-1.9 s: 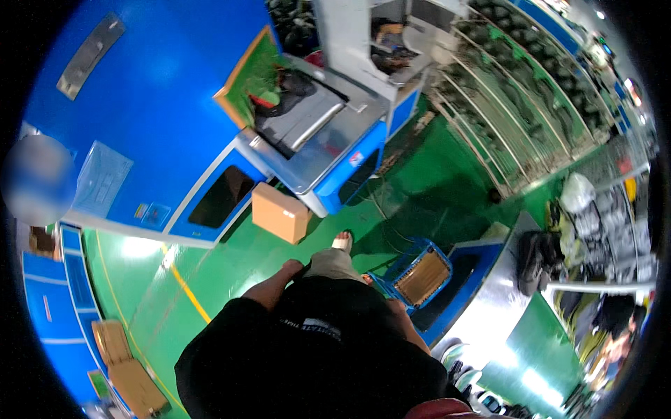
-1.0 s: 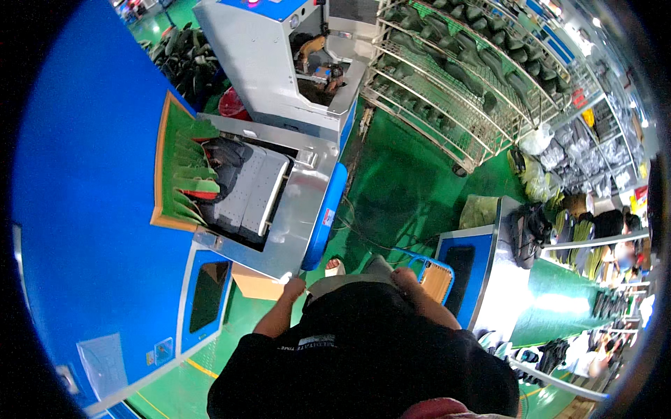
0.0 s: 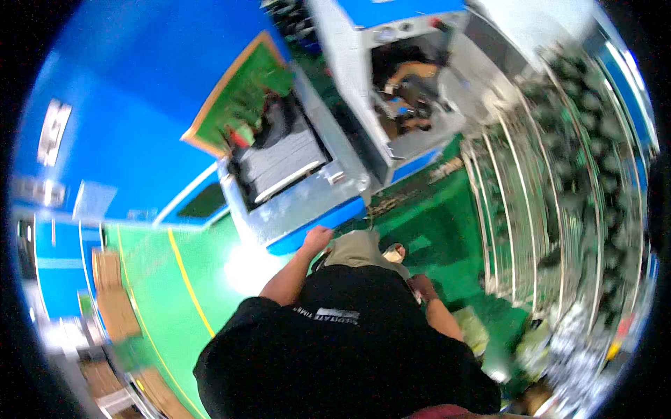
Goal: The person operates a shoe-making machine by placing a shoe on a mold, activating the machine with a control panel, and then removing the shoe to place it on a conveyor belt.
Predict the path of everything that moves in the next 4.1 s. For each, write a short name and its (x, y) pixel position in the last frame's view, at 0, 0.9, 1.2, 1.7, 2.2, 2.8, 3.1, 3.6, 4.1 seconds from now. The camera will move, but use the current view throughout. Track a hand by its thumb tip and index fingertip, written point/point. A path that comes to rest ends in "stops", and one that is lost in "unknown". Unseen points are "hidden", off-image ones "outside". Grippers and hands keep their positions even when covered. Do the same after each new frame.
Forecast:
black and grey sneaker: (281, 111) (273, 106) (272, 110) (286, 166) (306, 166) (307, 159) (309, 157) (306, 156) (308, 161)
green shoe last: hidden hidden hidden hidden hidden (289, 145) (300, 145) (301, 148) (296, 159)
left hand: (326, 232)/(324, 235) (286, 117)/(260, 128) (292, 123)/(266, 122) (290, 182)/(271, 182) (337, 196)/(318, 187) (323, 179)/(290, 178) (318, 162)/(304, 163) (324, 171)/(314, 168) (323, 185)/(310, 177)
right hand: (404, 279)/(410, 282) (342, 29)/(346, 10) (344, 31)/(351, 23) (330, 38)/(337, 30) (338, 34)/(337, 21) (344, 19)/(345, 14) (349, 17)/(348, 13) (353, 15)/(352, 10) (356, 15)/(353, 12)

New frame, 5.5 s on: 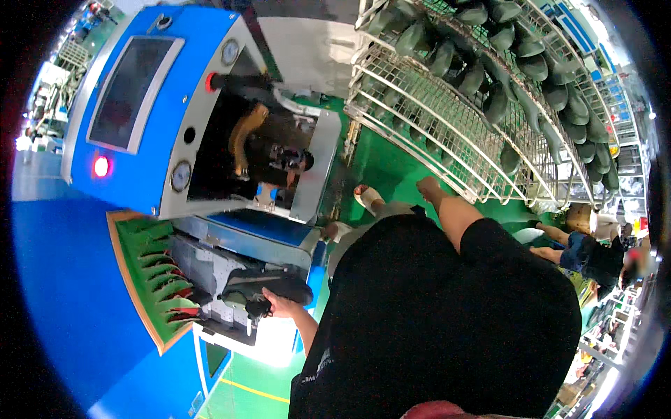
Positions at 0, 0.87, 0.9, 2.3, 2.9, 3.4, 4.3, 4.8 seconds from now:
black and grey sneaker: (266, 289) (257, 296) (256, 300) (254, 305) (257, 303) (264, 302) (278, 277) (328, 175)
green shoe last: (235, 297) hidden hidden hidden hidden hidden (246, 294) (267, 175)
green shoe last: hidden (400, 108) (399, 107) (411, 137) (409, 112) hidden hidden hidden
left hand: (264, 288)/(261, 294) (255, 301)/(258, 308) (254, 301)/(258, 308) (250, 306)/(256, 307) (254, 306)/(257, 302) (268, 304)/(264, 306) (298, 322)/(269, 302) (295, 251)/(287, 233)
right hand: (413, 187)/(419, 193) (391, 123)/(412, 116) (390, 114)/(413, 108) (405, 174)/(402, 158) (405, 116)/(420, 115) (387, 128)/(389, 133) (304, 262)/(265, 236) (341, 138)/(306, 142)

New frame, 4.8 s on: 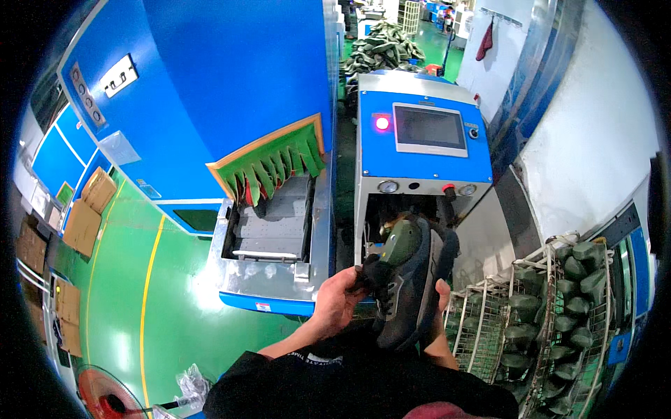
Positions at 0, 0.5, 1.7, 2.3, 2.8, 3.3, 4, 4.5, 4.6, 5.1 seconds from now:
black and grey sneaker: (412, 281) (438, 298) (422, 303) (418, 301) (417, 302) (420, 302) (421, 307) (421, 307) (421, 306) (428, 306)
green shoe last: (399, 242) (433, 257) (413, 253) (412, 252) (410, 253) (412, 254) (418, 258) (416, 258) (417, 257) (431, 259)
left hand: (357, 275)/(366, 267) (368, 254)/(371, 259) (361, 286)/(363, 281) (363, 293)/(368, 293) (359, 290)/(360, 285) (372, 294)/(375, 291) (368, 292)/(368, 298) (371, 287)/(368, 282) (371, 285)/(370, 281) (375, 307)/(379, 300)
right hand: (437, 279)/(424, 260) (463, 302)/(450, 279) (449, 298)/(432, 280) (448, 298)/(431, 285) (447, 297)/(427, 282) (448, 297)/(432, 283) (452, 301)/(435, 287) (449, 302)/(434, 289) (450, 301)/(434, 289) (461, 309)/(444, 292)

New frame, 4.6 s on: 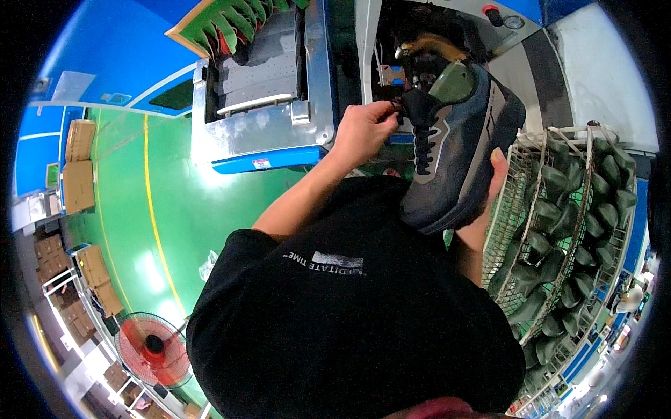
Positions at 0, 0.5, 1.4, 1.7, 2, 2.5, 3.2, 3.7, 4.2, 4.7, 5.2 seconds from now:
black and grey sneaker: (459, 149) (467, 151) (464, 146) (464, 148) (462, 145) (462, 149) (462, 151) (453, 144) (458, 135) (456, 153) (466, 154)
green shoe last: (453, 83) (462, 82) (450, 70) (452, 71) (448, 72) (453, 77) (460, 65) (446, 61) (429, 60) (494, 64) (455, 48)
left hand: (392, 116)/(389, 112) (400, 146)/(404, 136) (407, 128)/(414, 127) (396, 115)/(405, 113) (379, 100)/(382, 90) (378, 138)/(374, 136) (381, 146)/(380, 141) (368, 160)/(367, 172) (411, 117)/(408, 112) (427, 149)/(423, 153) (422, 150)/(416, 147)
right hand: (497, 150)/(475, 129) (508, 163)/(486, 136) (507, 148)/(478, 123) (505, 148)/(478, 127) (501, 150)/(478, 128) (502, 150)/(481, 128) (495, 147)/(474, 130) (487, 140)/(468, 127) (486, 130)/(483, 113) (491, 149)/(471, 133) (491, 142)/(470, 130)

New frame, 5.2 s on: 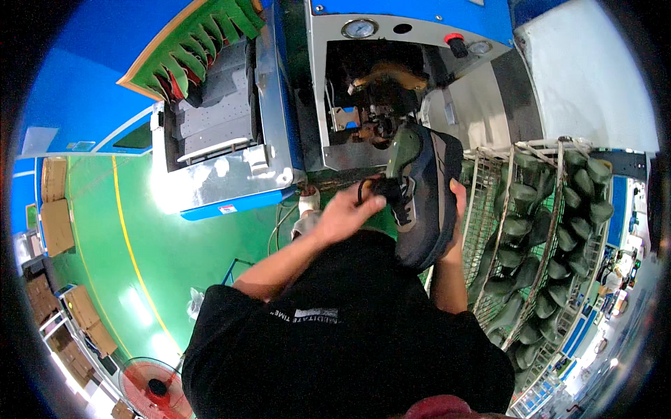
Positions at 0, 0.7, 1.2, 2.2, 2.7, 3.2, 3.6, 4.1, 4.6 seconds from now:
black and grey sneaker: (427, 196) (421, 141) (411, 140) (403, 146) (389, 229) (333, 204) (343, 217) (335, 240) (315, 226)
green shoe last: (404, 149) hidden hidden (496, 144) (496, 144) (424, 152) (448, 234) (468, 212) hidden
left hand: (380, 200)/(376, 192) (401, 164)/(406, 170) (364, 155)/(375, 162) (356, 164)/(364, 167) (387, 184)/(394, 211) (334, 184)/(335, 191) (332, 217)/(333, 197) (329, 233)/(322, 229) (283, 233)/(279, 225)
right hand: (453, 180)/(431, 168) (400, 123)/(424, 83) (392, 122)/(423, 87) (393, 179)/(427, 150) (400, 266)/(434, 218) (386, 166)/(400, 148) (403, 243)/(416, 244) (444, 222)/(447, 232) (420, 203)/(417, 203)

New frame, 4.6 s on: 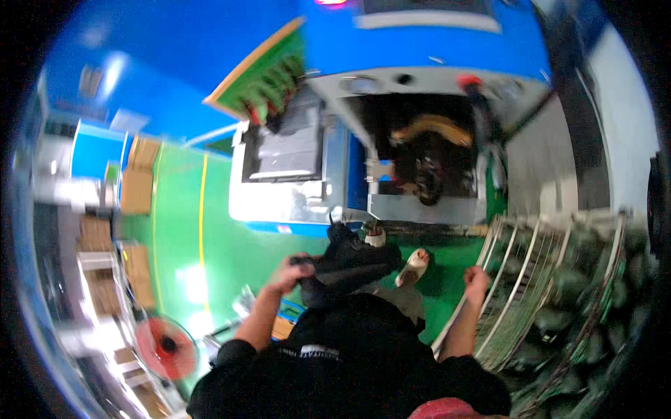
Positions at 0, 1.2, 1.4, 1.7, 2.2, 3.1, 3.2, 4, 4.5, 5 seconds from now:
black and grey sneaker: (346, 268) (249, 199) stops
black and grey sneaker: (270, 117) (263, 118) (261, 126) (279, 166) (279, 191) (325, 213) (340, 215) (435, 258) (418, 254) (431, 237)
left hand: (309, 266)/(312, 259) (285, 125)/(269, 128) (284, 136)/(273, 140) (286, 196)/(297, 196) (306, 202)/(286, 195) (275, 239)/(299, 185) (237, 256)/(295, 185) (388, 241)/(385, 231) (341, 190)/(345, 179) (386, 216)/(381, 203)
right hand: (475, 267)/(473, 266) (345, 100)/(353, 68) (346, 97)/(358, 65) (341, 90)/(354, 64) (371, 151)/(376, 126) (383, 220)/(403, 174) (418, 212)/(422, 176) (482, 260)/(466, 237) (461, 245)/(459, 217) (473, 223)/(490, 199)

